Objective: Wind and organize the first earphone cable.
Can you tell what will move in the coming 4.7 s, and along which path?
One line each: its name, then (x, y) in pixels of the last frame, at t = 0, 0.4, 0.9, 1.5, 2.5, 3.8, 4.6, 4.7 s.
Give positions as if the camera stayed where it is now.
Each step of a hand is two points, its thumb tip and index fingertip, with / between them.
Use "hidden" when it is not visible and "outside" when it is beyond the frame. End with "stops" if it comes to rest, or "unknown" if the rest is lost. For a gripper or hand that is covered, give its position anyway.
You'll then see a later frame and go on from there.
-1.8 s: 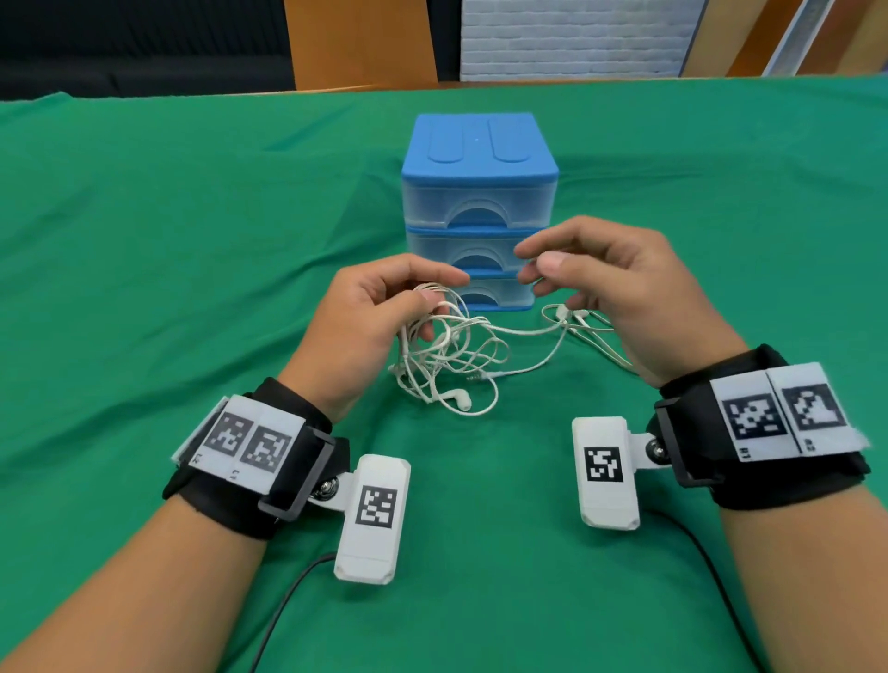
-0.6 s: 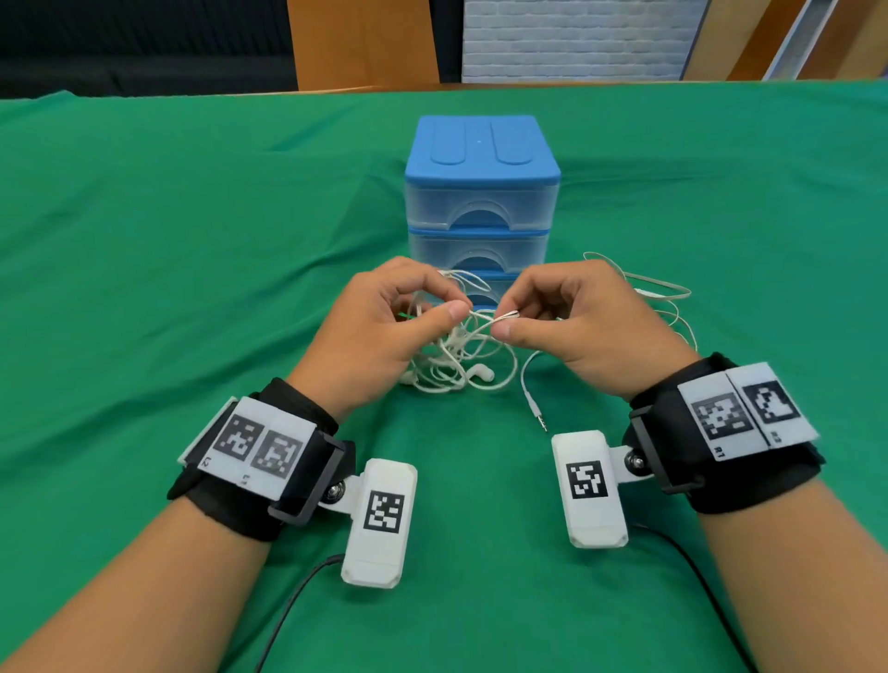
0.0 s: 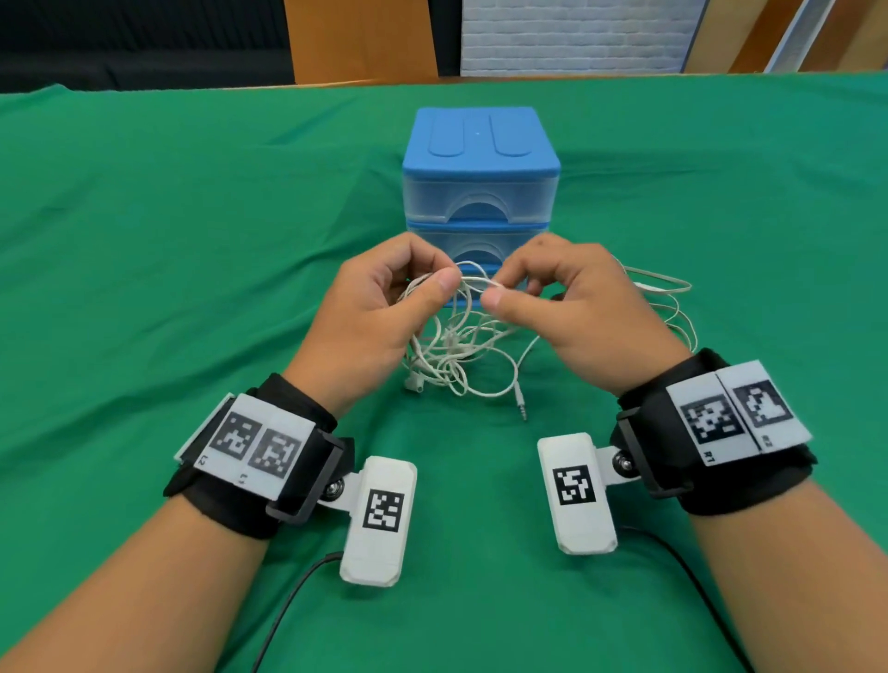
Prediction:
white wired earphones: (461, 312) (461, 324) (442, 305) (458, 316) (471, 320) (463, 284) (468, 292) (468, 292)
white wired earphones: (444, 358) (429, 370) (431, 361) (435, 372) (450, 376) (451, 355) stops
left hand: (451, 277)/(449, 284) (447, 279)/(446, 308) (412, 276)/(436, 283) (454, 300)/(473, 282) (485, 347)/(480, 277) (449, 311)/(454, 257) (437, 296)/(446, 286) (434, 294)/(446, 287)
right hand: (484, 300)/(494, 308) (621, 189)/(609, 211) (641, 219)/(648, 241) (488, 294)/(488, 288) (527, 255)/(534, 264) (542, 245)/(553, 256) (605, 230)/(616, 192) (585, 236)/(619, 192)

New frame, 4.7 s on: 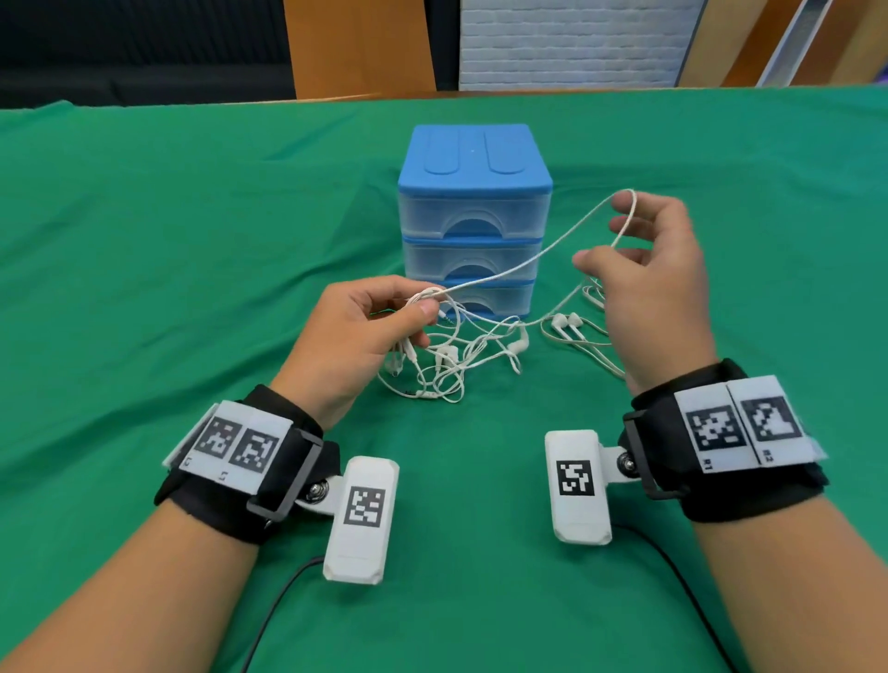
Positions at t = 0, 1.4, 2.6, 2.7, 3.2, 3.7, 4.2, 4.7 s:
white wired earphones: (465, 305) (476, 322) (460, 305) (466, 290) (471, 281) (464, 342) (471, 312) (467, 314)
white wired earphones: (444, 364) (445, 364) (447, 362) (453, 358) (466, 341) (451, 376) (451, 374) (442, 373)
left hand: (431, 307)/(443, 300) (432, 291)/(434, 306) (394, 273)/(400, 280) (384, 270)/(391, 277) (373, 266)/(381, 272) (473, 319)/(479, 305) (459, 321)/(459, 340) (458, 298)/(448, 324)
right hand: (579, 250)/(611, 207) (658, 185)/(654, 200) (560, 255)/(567, 277) (581, 242)/(586, 262) (633, 211)/(634, 223) (518, 250)/(505, 279) (668, 191)/(641, 204) (656, 194)/(655, 217)

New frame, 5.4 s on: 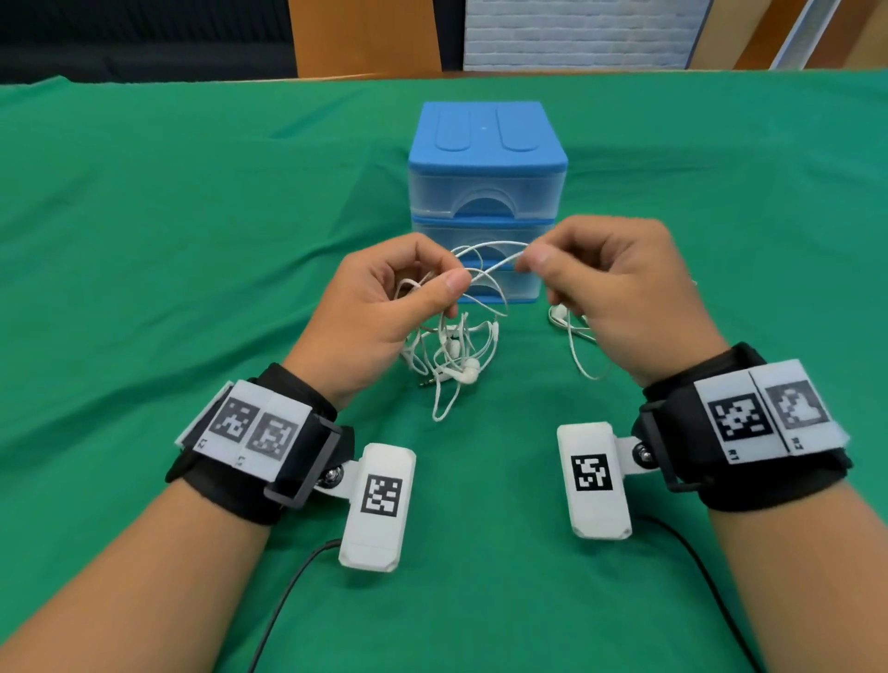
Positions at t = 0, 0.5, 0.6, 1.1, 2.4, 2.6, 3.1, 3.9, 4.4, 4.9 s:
white wired earphones: (472, 282) (481, 282) (479, 274) (475, 281) (483, 282) (478, 276) (475, 278) (486, 289) (475, 308) (492, 302)
white wired earphones: (448, 358) (459, 374) stops
left hand: (461, 280)/(457, 287) (463, 290)/(457, 286) (459, 285)/(453, 280) (458, 287)/(455, 281) (443, 279)/(466, 279) (429, 288)/(466, 274) (447, 292)/(463, 247) (459, 294)/(465, 287) (449, 280)/(448, 269) (459, 286)/(462, 276)
right hand: (534, 252)/(525, 270) (701, 198)/(695, 194) (655, 204)/(674, 174) (491, 283)/(481, 262) (545, 251)/(541, 217) (511, 277)/(507, 266) (502, 280)/(489, 253) (514, 274)/(520, 280) (488, 304)/(526, 340) (551, 264)/(555, 281)

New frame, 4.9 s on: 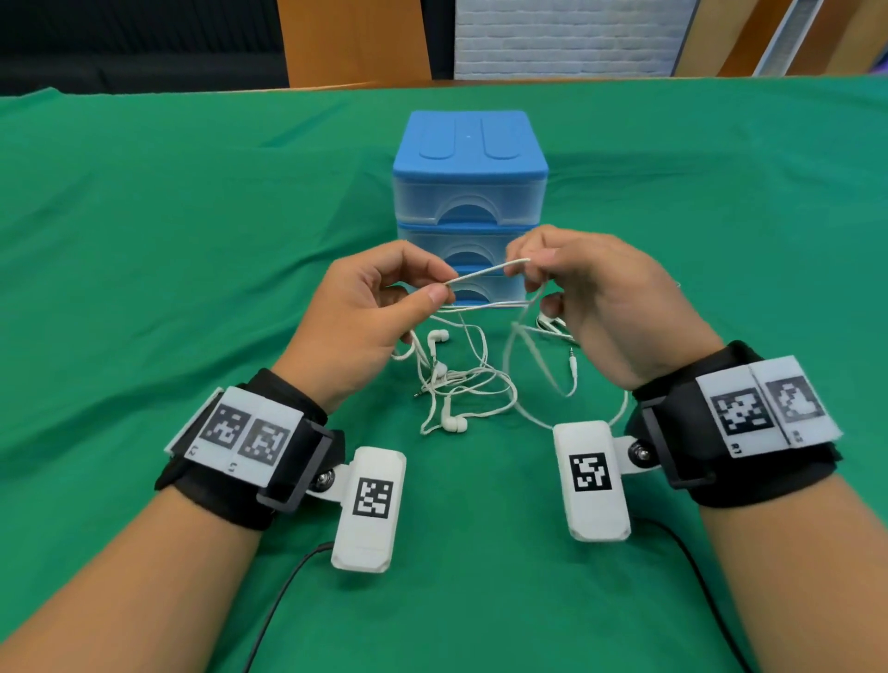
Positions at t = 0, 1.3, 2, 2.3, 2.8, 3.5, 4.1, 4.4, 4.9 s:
white wired earphones: (479, 305) (440, 279) (403, 293) (432, 296) (454, 308) (455, 273) (460, 299) (454, 299) (478, 268)
white wired earphones: (452, 380) (434, 371) (432, 369) (436, 371) (441, 372) (434, 368) stops
left hand: (447, 290)/(449, 280) (354, 250)/(354, 240) (352, 248)/(356, 234) (403, 257)/(406, 243) (445, 277)/(448, 251) (434, 285)/(439, 290) (437, 280)/(438, 287) (442, 286)/(445, 288) (435, 271)/(434, 286)
right hand: (535, 267)/(539, 284) (857, 159)/(798, 219) (705, 150)/(694, 195) (692, 162)/(779, 171) (475, 291)/(472, 289) (695, 157)/(677, 167) (526, 230)/(518, 220) (459, 299)/(468, 314) (540, 234)/(536, 260)

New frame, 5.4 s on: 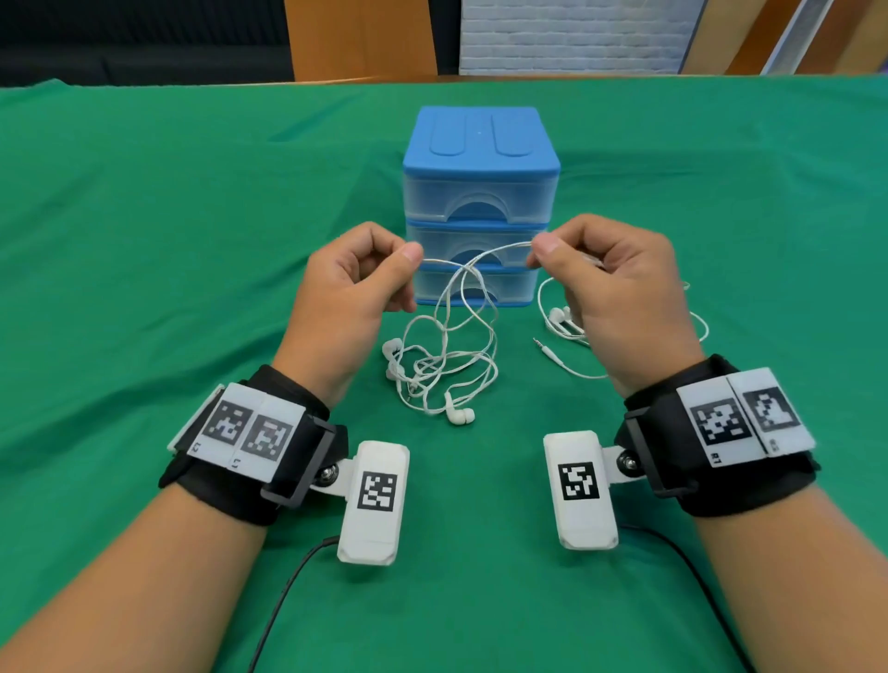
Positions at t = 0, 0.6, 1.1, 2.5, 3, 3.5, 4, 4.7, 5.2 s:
white wired earphones: (469, 278) (486, 275) (543, 263) (512, 285) (562, 302) (567, 335) (551, 354) stops
white wired earphones: (441, 372) (444, 376) (420, 390) (422, 393) (422, 387) (412, 386) (420, 380) (473, 356) (485, 374)
left hand: (415, 254)/(409, 269) (465, 303)/(477, 308) (443, 272)/(450, 298) (465, 288)/(469, 308) (449, 280)/(470, 287) (412, 263)/(434, 243) (439, 289)/(447, 231) (459, 313)/(468, 291) (410, 244)/(433, 275)
right hand: (540, 238)/(537, 265) (512, 253)/(509, 265) (640, 190)/(641, 165) (486, 285)/(478, 288) (591, 201)/(582, 229) (575, 264)/(566, 286) (505, 274)/(494, 259) (595, 198)/(589, 208) (649, 175)/(644, 198)

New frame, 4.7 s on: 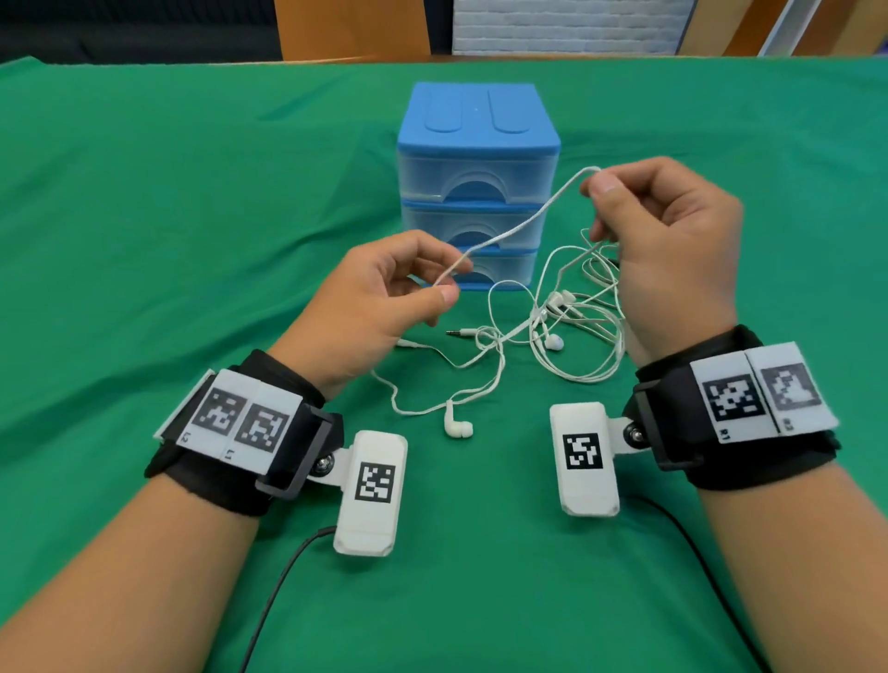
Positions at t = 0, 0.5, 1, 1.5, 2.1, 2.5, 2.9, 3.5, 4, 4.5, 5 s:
white wired earphones: (472, 340) (483, 358) (484, 359) (476, 361) (481, 312) (471, 303) (447, 254) (463, 245) (444, 248) (453, 251) (447, 259)
left hand: (456, 296)/(466, 273) (405, 225)/(430, 257) (433, 258)/(413, 205) (442, 243)/(435, 294) (407, 208)/(401, 152) (482, 295)/(485, 223) (430, 242)/(452, 233) (459, 252)/(468, 266) (410, 241)/(427, 254) (429, 250)/(457, 260) (435, 260)/(449, 274)
right hand: (596, 176)/(590, 186) (653, 150)/(648, 174) (564, 189)/(555, 207) (491, 239)/(484, 240) (512, 251)/(505, 236) (500, 245)/(497, 205) (580, 208)/(597, 165) (524, 234)/(561, 166) (525, 250)/(536, 213) (506, 282)/(492, 264) (502, 289)/(497, 294)

